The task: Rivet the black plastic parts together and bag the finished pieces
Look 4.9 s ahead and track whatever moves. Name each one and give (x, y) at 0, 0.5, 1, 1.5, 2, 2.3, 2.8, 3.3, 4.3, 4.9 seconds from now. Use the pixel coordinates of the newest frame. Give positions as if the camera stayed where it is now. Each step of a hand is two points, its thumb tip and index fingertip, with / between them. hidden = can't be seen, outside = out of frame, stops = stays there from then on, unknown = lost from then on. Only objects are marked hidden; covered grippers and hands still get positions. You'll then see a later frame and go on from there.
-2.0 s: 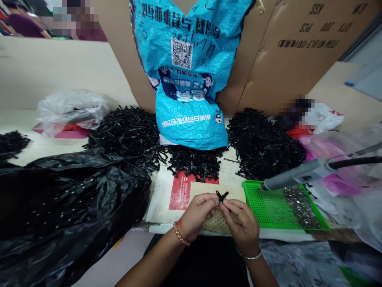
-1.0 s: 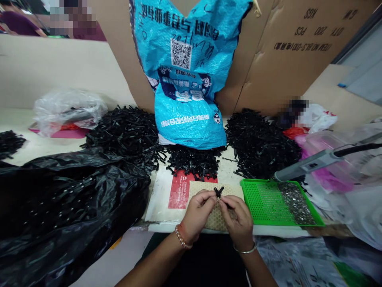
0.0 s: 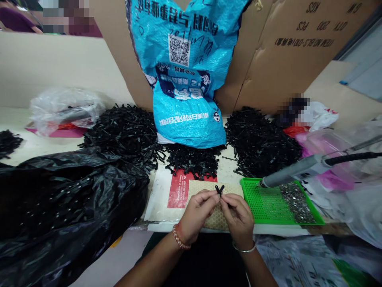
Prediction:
black plastic cross-shaped linkage: (220, 192) (201, 186) (200, 192) (215, 212) (220, 219) (221, 213) (219, 209) (218, 203) (220, 201) (230, 207)
short black plastic link: hidden hidden (204, 167) (215, 188) (222, 193) (222, 192) (221, 190) (220, 188) (215, 196) (226, 197)
left hand: (222, 197)/(222, 199) (201, 181)/(203, 186) (201, 183)/(204, 191) (216, 201)/(217, 210) (225, 207)/(224, 214) (225, 203)/(223, 212) (222, 199)/(220, 207) (220, 195)/(219, 202) (221, 199)/(219, 201) (232, 202)/(228, 202)
right hand: (222, 203)/(220, 199) (211, 172)/(207, 166) (203, 167)/(201, 158) (216, 192)/(214, 181) (224, 198)/(220, 185) (225, 198)/(223, 185) (222, 194)/(221, 184) (221, 192)/(221, 184) (221, 208)/(220, 202) (236, 208)/(234, 204)

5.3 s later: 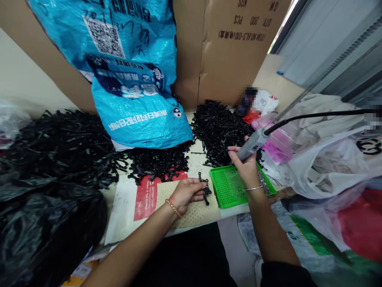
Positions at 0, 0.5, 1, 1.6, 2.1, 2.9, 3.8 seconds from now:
grey corded electric screwdriver: (251, 145) (258, 168) (255, 170) (258, 170) (229, 164) stops
right hand: (233, 153)/(245, 140) (241, 171)/(242, 166) (238, 173)/(239, 170) (243, 171)/(245, 165) (222, 164)/(222, 159) (220, 165)/(220, 161) (219, 168)/(220, 163)

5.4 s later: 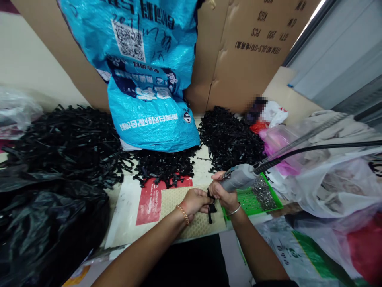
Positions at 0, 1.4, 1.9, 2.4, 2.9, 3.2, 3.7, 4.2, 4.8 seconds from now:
grey corded electric screwdriver: hidden (268, 191) (266, 191) (267, 190) (268, 192) (282, 194) (258, 188) (255, 188) (251, 189)

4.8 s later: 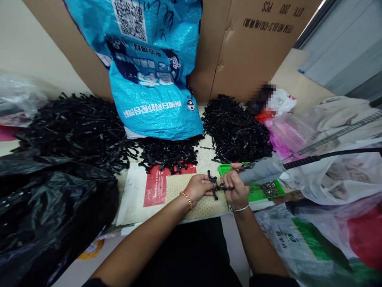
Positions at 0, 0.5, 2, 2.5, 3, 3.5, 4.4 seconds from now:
grey corded electric screwdriver: (255, 173) (244, 171) (284, 181) (282, 180) (282, 180) (281, 181) (253, 163)
right hand: (232, 172)/(232, 167) (220, 177)/(219, 171) (255, 176)/(257, 174) (254, 176)/(255, 172) (254, 177)/(255, 174) (253, 177)/(255, 174) (231, 163)/(231, 159)

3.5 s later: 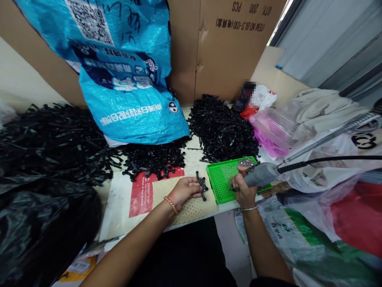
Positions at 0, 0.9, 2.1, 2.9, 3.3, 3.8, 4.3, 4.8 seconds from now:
black plastic cross-shaped linkage: (202, 187) (200, 186) (201, 186) (201, 186) (200, 186) (201, 187) (149, 195) hidden
grey corded electric screwdriver: (258, 175) (223, 162) (223, 167) (221, 166) (217, 167) (208, 167) (268, 135) (268, 135)
left hand: (206, 188)/(204, 182) (207, 188)/(205, 181) (207, 188)/(205, 182) (208, 188)/(205, 182) (206, 189)/(205, 183) (207, 190)/(204, 184) (159, 204)/(160, 181) (27, 223)/(17, 192)
right hand: (237, 174)/(239, 170) (212, 163)/(213, 158) (213, 167)/(214, 161) (211, 167)/(213, 162) (208, 168)/(209, 164) (203, 170)/(205, 162) unknown

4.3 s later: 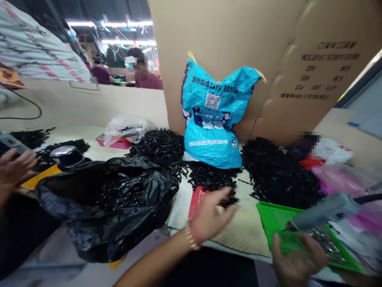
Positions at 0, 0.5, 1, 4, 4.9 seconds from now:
left hand: (237, 208)/(234, 193) (169, 187)/(168, 170) (182, 180)/(185, 174) (245, 202)/(246, 202) (243, 209)/(241, 208)

